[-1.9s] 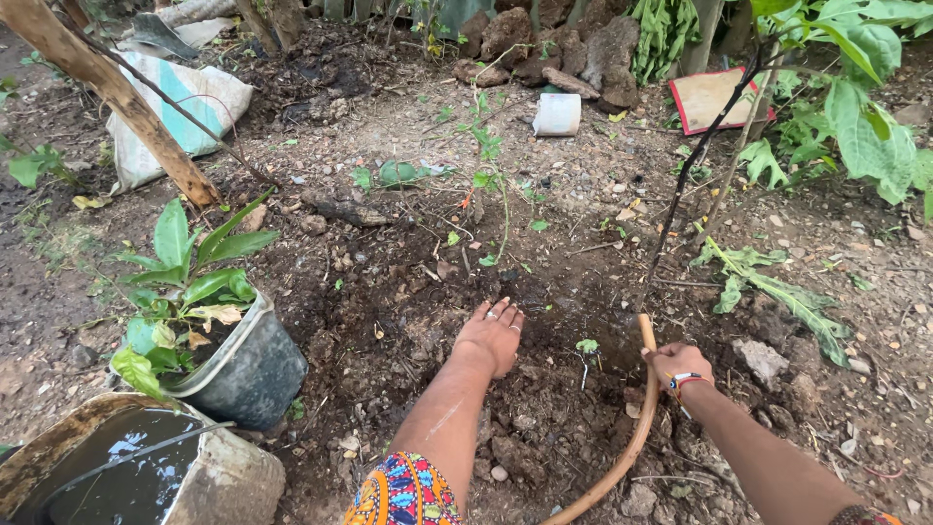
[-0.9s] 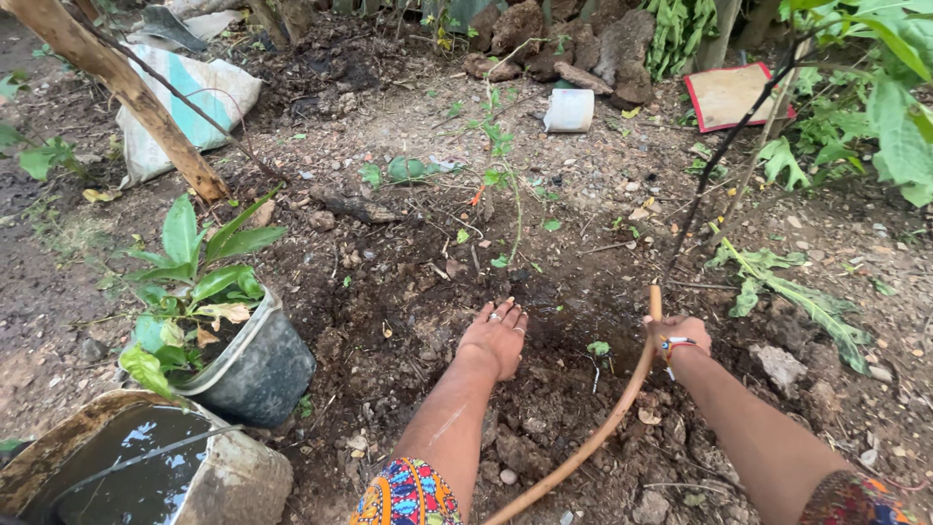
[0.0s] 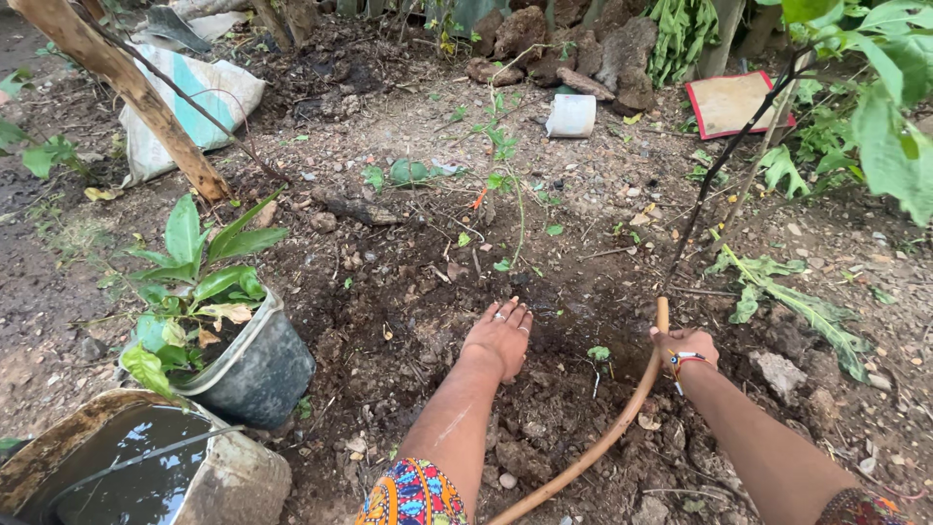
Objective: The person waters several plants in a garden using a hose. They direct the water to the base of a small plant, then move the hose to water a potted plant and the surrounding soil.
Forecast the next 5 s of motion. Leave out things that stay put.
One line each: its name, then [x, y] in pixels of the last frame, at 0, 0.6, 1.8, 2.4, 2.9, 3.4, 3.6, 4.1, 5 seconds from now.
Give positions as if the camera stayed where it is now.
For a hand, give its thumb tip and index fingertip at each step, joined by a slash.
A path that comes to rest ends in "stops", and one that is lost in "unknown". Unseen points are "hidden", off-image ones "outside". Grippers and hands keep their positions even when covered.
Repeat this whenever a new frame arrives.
orange garden hose: [622, 423] [629, 429] [655, 444] [661, 444] [659, 447] [667, 445] [665, 445] [657, 443] [654, 439]
right hand: [652, 333]/[663, 347] [659, 341]/[665, 351] [653, 363]/[664, 374] [640, 377]/[651, 384] [644, 376]/[653, 382] [656, 375]/[665, 383] [652, 375]/[663, 383] [655, 367]/[662, 376] [654, 362]/[663, 372]

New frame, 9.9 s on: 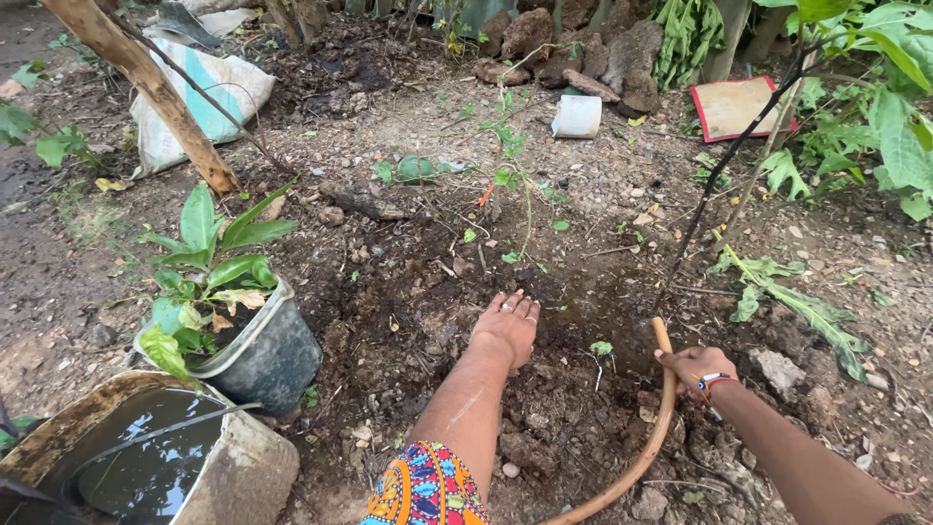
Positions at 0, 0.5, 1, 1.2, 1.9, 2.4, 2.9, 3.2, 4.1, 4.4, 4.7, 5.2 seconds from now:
orange garden hose: [657, 435] [653, 428] [623, 406] [598, 384] [555, 311] [556, 294] [539, 307] [524, 313] [537, 326] [544, 325] stops
left hand: [526, 342]/[534, 301] [523, 335]/[535, 297] [517, 355]/[516, 305] [492, 359]/[492, 313] [464, 371]/[467, 327] [509, 323]/[501, 291] [454, 334]/[451, 293] [442, 338]/[445, 299] [433, 338]/[436, 298] [431, 337]/[434, 297] [426, 338]/[429, 300] [417, 343]/[430, 297]
right hand: [657, 356]/[669, 376] [646, 374]/[649, 355] [614, 379]/[606, 329] [584, 345]/[585, 323] [545, 256]/[543, 247] [543, 266]/[555, 252] [529, 267]/[544, 263] [513, 266]/[529, 265] [530, 290]/[540, 283] [533, 288]/[543, 282] [536, 294]/[539, 283] [542, 295]/[543, 292]

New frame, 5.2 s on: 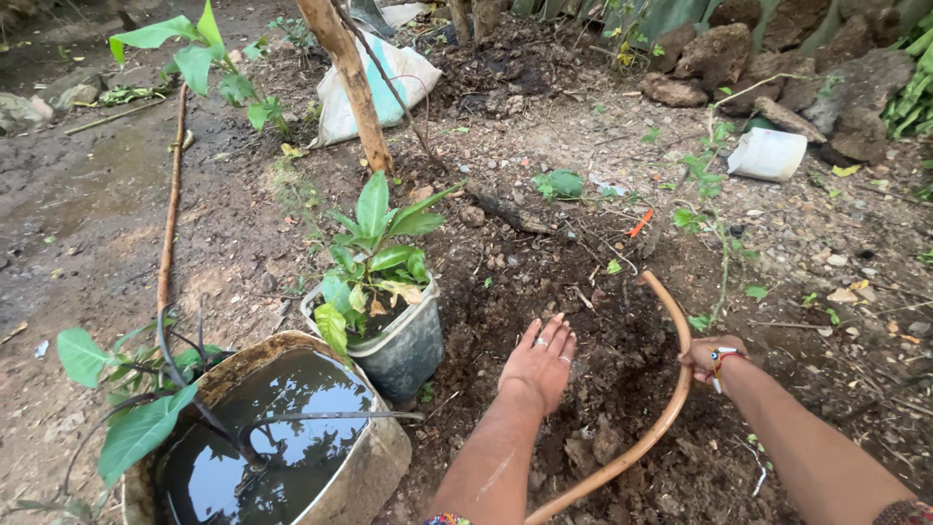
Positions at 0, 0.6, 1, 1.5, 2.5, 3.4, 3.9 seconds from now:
orange garden hose: [678, 397] [673, 391] [664, 363] [668, 367] [667, 392] [670, 396] [669, 411]
left hand: [548, 376]/[570, 331] [566, 349]/[583, 309] [591, 340]/[570, 282] [618, 350]/[584, 293] [539, 360]/[539, 305] [562, 374]/[557, 315] [567, 365]/[562, 306]
right hand: [681, 355]/[682, 352] [678, 341]/[680, 346] [674, 329]/[681, 338] [680, 332]/[692, 343] [687, 339]/[698, 347] [690, 338]/[695, 345] [671, 355]/[676, 365]

